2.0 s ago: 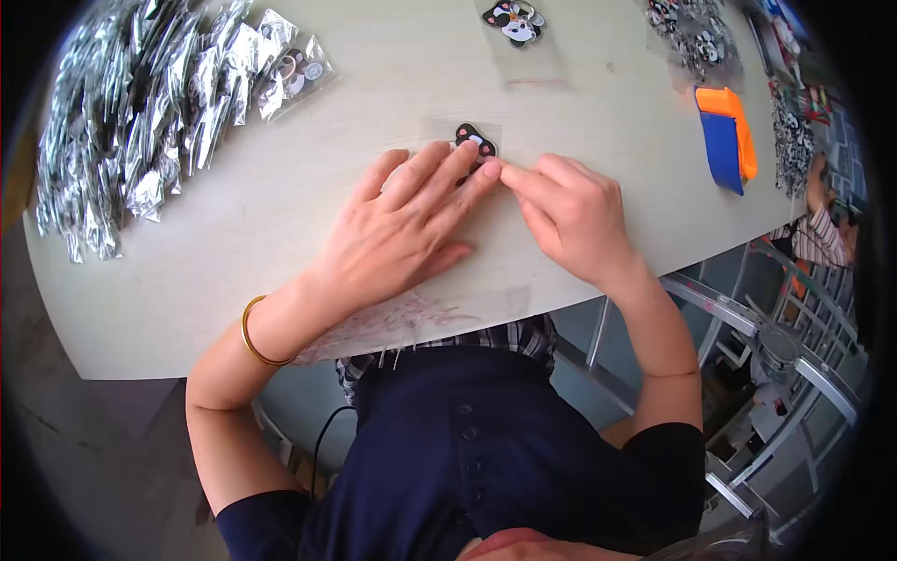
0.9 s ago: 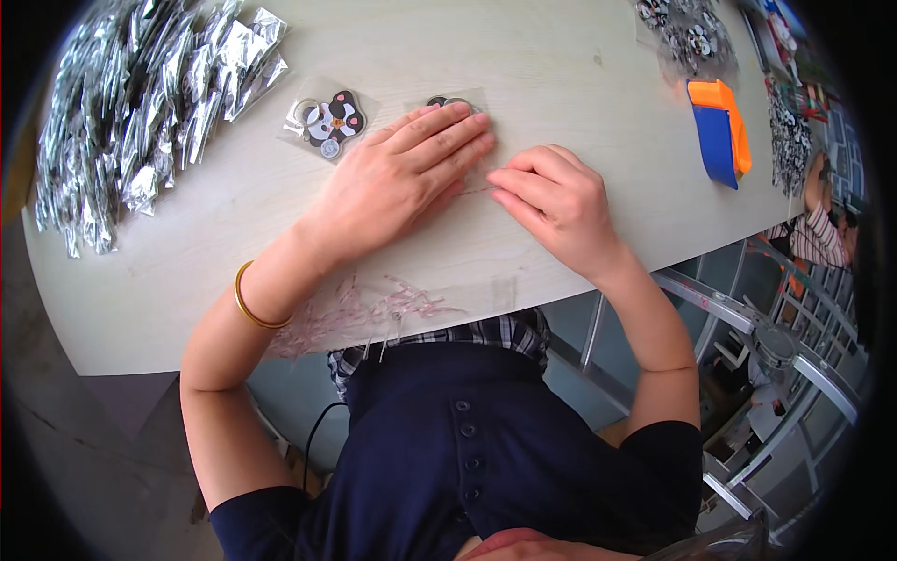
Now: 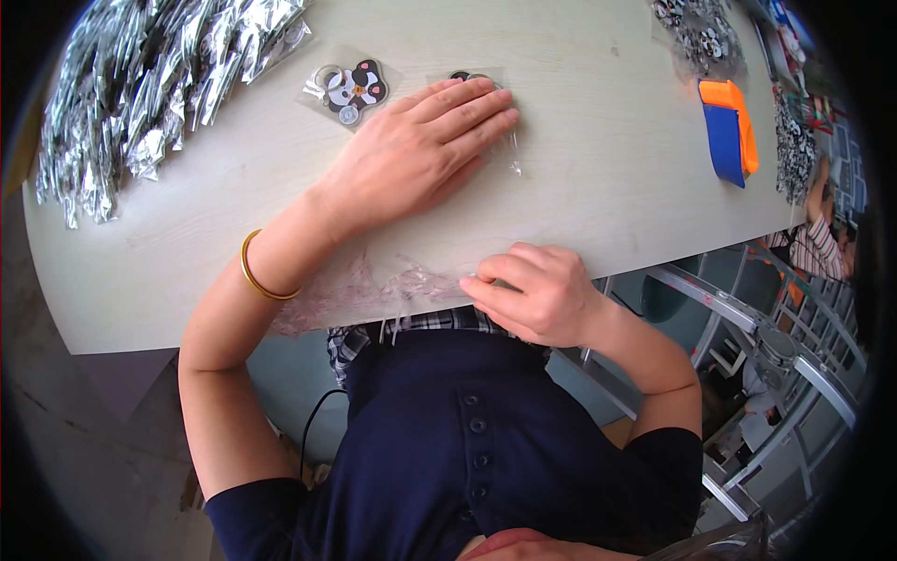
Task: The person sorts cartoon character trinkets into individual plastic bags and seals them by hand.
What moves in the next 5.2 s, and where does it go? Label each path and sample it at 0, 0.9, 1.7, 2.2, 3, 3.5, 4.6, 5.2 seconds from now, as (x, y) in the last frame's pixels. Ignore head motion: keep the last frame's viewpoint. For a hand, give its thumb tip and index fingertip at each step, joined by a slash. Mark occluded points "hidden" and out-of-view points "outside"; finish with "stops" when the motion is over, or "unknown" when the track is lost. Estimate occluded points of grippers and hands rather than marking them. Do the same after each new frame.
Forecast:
panda keychain in clear bag: (474, 98) (461, 141) (471, 137) (475, 139) (487, 144) (487, 141) (491, 136) (398, 77)
left hand: (471, 155)/(518, 110) (434, 222)/(443, 194) (433, 204)/(446, 178) (440, 188)/(447, 174) (435, 186)/(430, 157) (458, 237)/(498, 169) (467, 226)/(523, 152) (347, 31)/outside
right hand: (495, 290)/(476, 279) (497, 226)/(485, 196) (503, 207)/(505, 198) (501, 192)/(505, 175) (509, 177)/(521, 180) (512, 178)/(522, 179) (522, 189)/(515, 161) outside

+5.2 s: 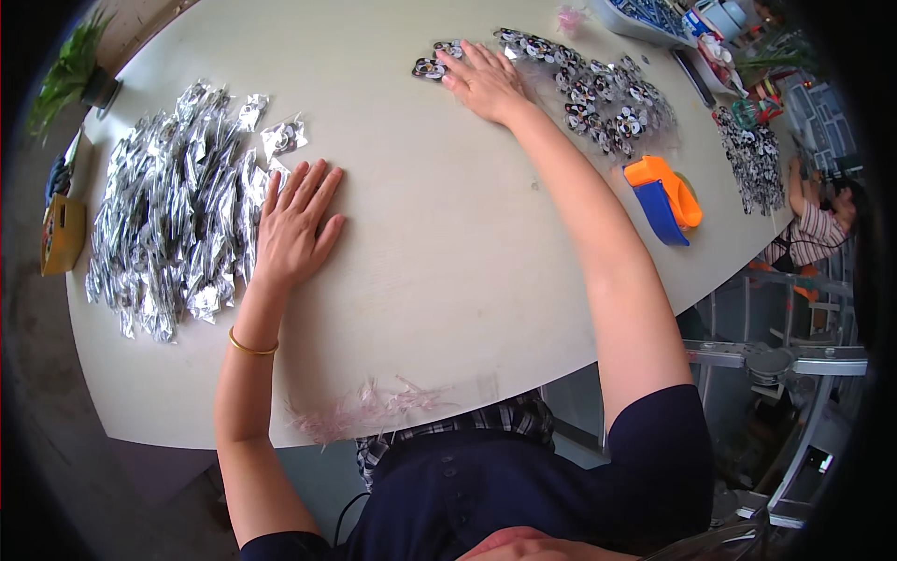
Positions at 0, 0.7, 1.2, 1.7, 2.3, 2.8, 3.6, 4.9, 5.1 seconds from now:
panda keychain in clear bag: (370, 260) (296, 229) stops
panda keychain in clear bag: (429, 67) (405, 211) stops
panda keychain in clear bag: (451, 52) (480, 217) stops
left hand: (334, 218)/(332, 170) (419, 296)/(436, 258) (423, 329)/(445, 305) (431, 327)/(450, 303) (431, 326)/(451, 302) (432, 325)/(454, 299) (417, 352)/(423, 333) (405, 344)/(413, 329) (408, 343)/(406, 312)
right hand: (438, 81)/(434, 51) (496, 264)/(453, 246) (480, 335)/(460, 324) (467, 338)/(472, 337) (468, 331)/(473, 331) (470, 398)/(467, 395) (468, 339)/(466, 327) (465, 335)/(459, 326) (458, 325)/(465, 319)

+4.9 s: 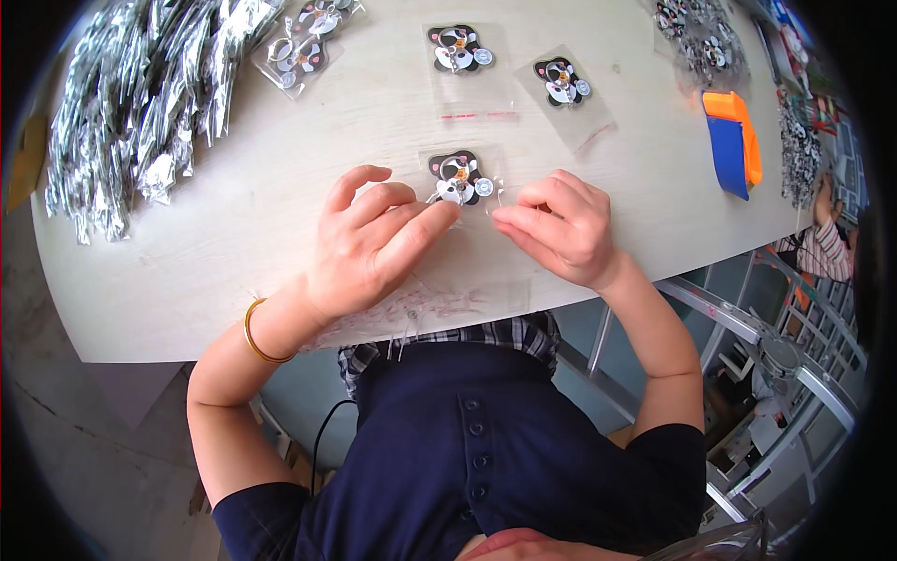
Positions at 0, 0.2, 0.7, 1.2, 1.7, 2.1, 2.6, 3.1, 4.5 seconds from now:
panda keychain in clear bag: (460, 178) (459, 182) (460, 180) (456, 178) (455, 177) (457, 179) (449, 177) (285, 99) (285, 99)
panda keychain in clear bag: (460, 49) (460, 49) (460, 49) (460, 49) (460, 49) (460, 49) (460, 49) (460, 49) (453, 97)
left hand: (425, 225)/(445, 206) (428, 224)/(438, 182) (434, 263)/(473, 229) (439, 265)/(472, 212) (438, 260)/(472, 207) (436, 255)/(471, 206) (448, 260)/(492, 199) (404, 131)/(435, 70) (444, 167)/(482, 128)
right hand: (504, 224)/(503, 212) (497, 210)/(508, 204) (498, 203)/(511, 206) (499, 204)/(512, 208) (497, 200)/(514, 206) (520, 180)/(548, 198) (532, 152)/(550, 162) (513, 184)/(488, 151) (517, 189)/(512, 163)

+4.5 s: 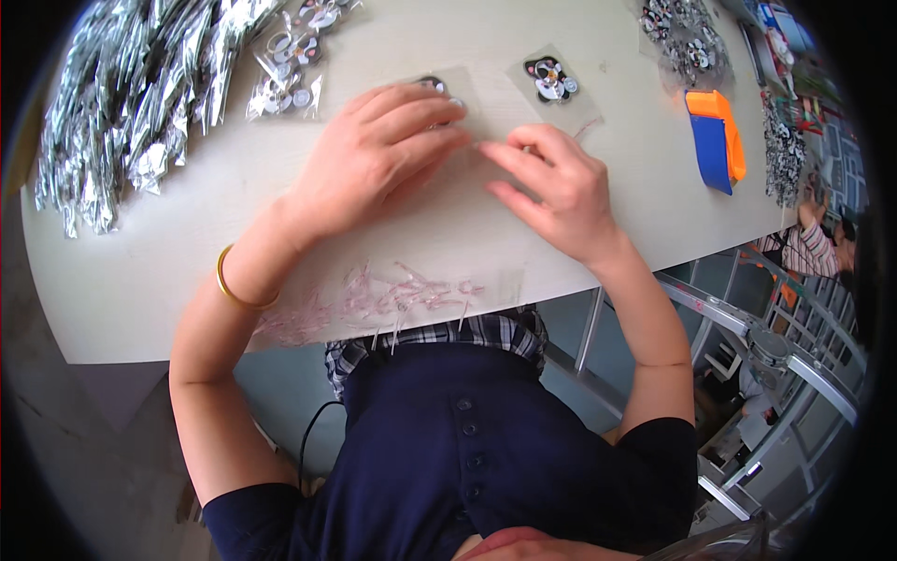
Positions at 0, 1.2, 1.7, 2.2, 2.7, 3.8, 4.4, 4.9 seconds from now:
panda keychain in clear bag: (437, 101) (443, 141) (442, 145) (448, 143) (450, 140) (458, 144) (436, 144) (239, 114)
panda keychain in clear bag: (551, 80) (551, 80) (551, 80) (551, 80) (551, 80) (551, 80) (551, 80) (478, 116)
left hand: (429, 167)/(464, 130) (409, 185)/(416, 178) (412, 181)/(407, 172) (404, 193)/(406, 168) (428, 240)/(458, 169) (434, 237)/(465, 172) (440, 230)/(477, 161) (405, 136)/(446, 84)
right hand: (498, 187)/(492, 162) (480, 183)/(483, 178) (479, 177)/(484, 176) (478, 173)/(491, 177) (481, 174)/(493, 177) (484, 171)/(503, 179) (505, 195)/(464, 166) (487, 194)/(476, 148)

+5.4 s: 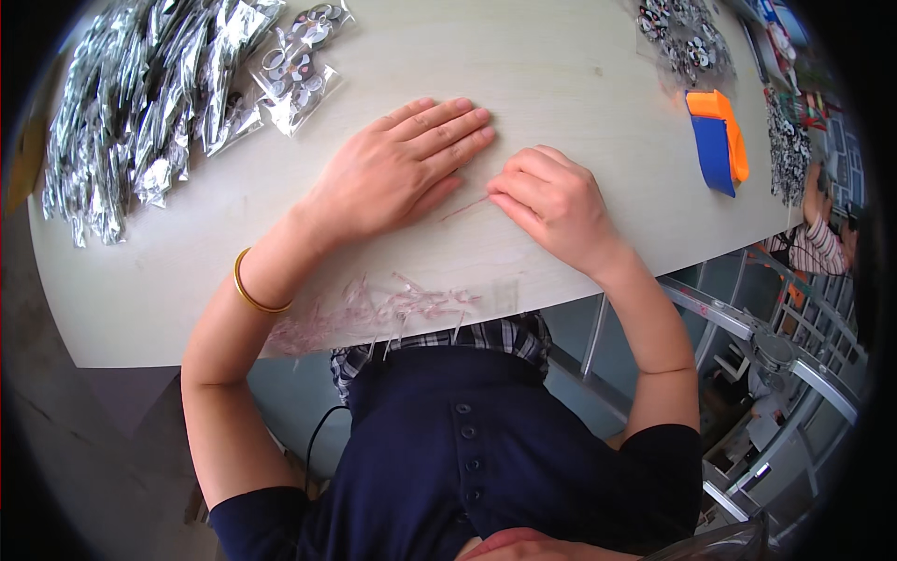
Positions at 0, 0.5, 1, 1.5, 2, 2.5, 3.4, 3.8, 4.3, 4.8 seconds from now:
panda keychain in clear bag: (448, 147) (455, 146) (449, 151) (444, 157) (448, 158) (449, 162) (455, 158) (457, 158) (455, 153) (426, 100)
left hand: (450, 178)/(491, 127) (452, 171)/(493, 120) (453, 174)/(494, 123) (432, 229)/(444, 203) (419, 211)/(428, 192) (413, 189)/(406, 181) (419, 232)/(453, 176) (426, 237)/(458, 171) (421, 230)/(457, 166) (353, 81)/(342, 22)
right hand: (498, 196)/(502, 193) (493, 292)/(492, 291) (514, 230)/(510, 215) (488, 213)/(492, 196) (488, 196)/(491, 190) (486, 185)/(499, 191) (482, 183)/(499, 188) (483, 184)/(501, 190) (527, 190)/(514, 160) (555, 109)/(561, 73)

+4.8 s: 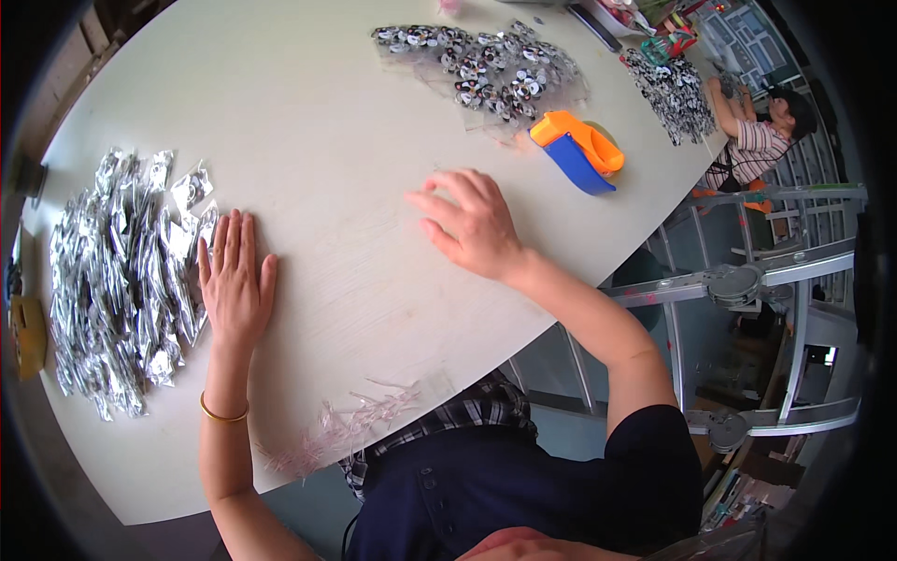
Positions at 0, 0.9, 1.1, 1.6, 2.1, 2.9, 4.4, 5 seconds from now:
panda keychain in clear bag: (332, 256) (279, 203) (279, 203) hidden hidden hidden hidden hidden
panda keychain in clear bag: hidden hidden hidden hidden hidden (329, 263) (324, 278) (327, 286)
pile of panda keychains in open bags: (491, 70) (479, 72) (448, 86) (384, 156) (395, 131) (399, 120) stops
pile of shiny sealed bags: (126, 280) (126, 280) (126, 280) (126, 280) (111, 289) (96, 298) (88, 336) (88, 336)
left hand: (276, 258)/(251, 215) (445, 83)/(434, 48) (418, 116)/(404, 75) (367, 206)/(348, 151) (234, 240)/(206, 210) (185, 297)/(177, 266) (334, 326)/(343, 292) (342, 315)/(357, 287)
right hand: (424, 219)/(413, 189) (478, 58)/(506, 52) (438, 75)/(466, 58) (400, 162)/(417, 103) (421, 202)/(422, 146) (381, 344)/(350, 318) (397, 319)/(376, 311) (380, 299)/(379, 294)

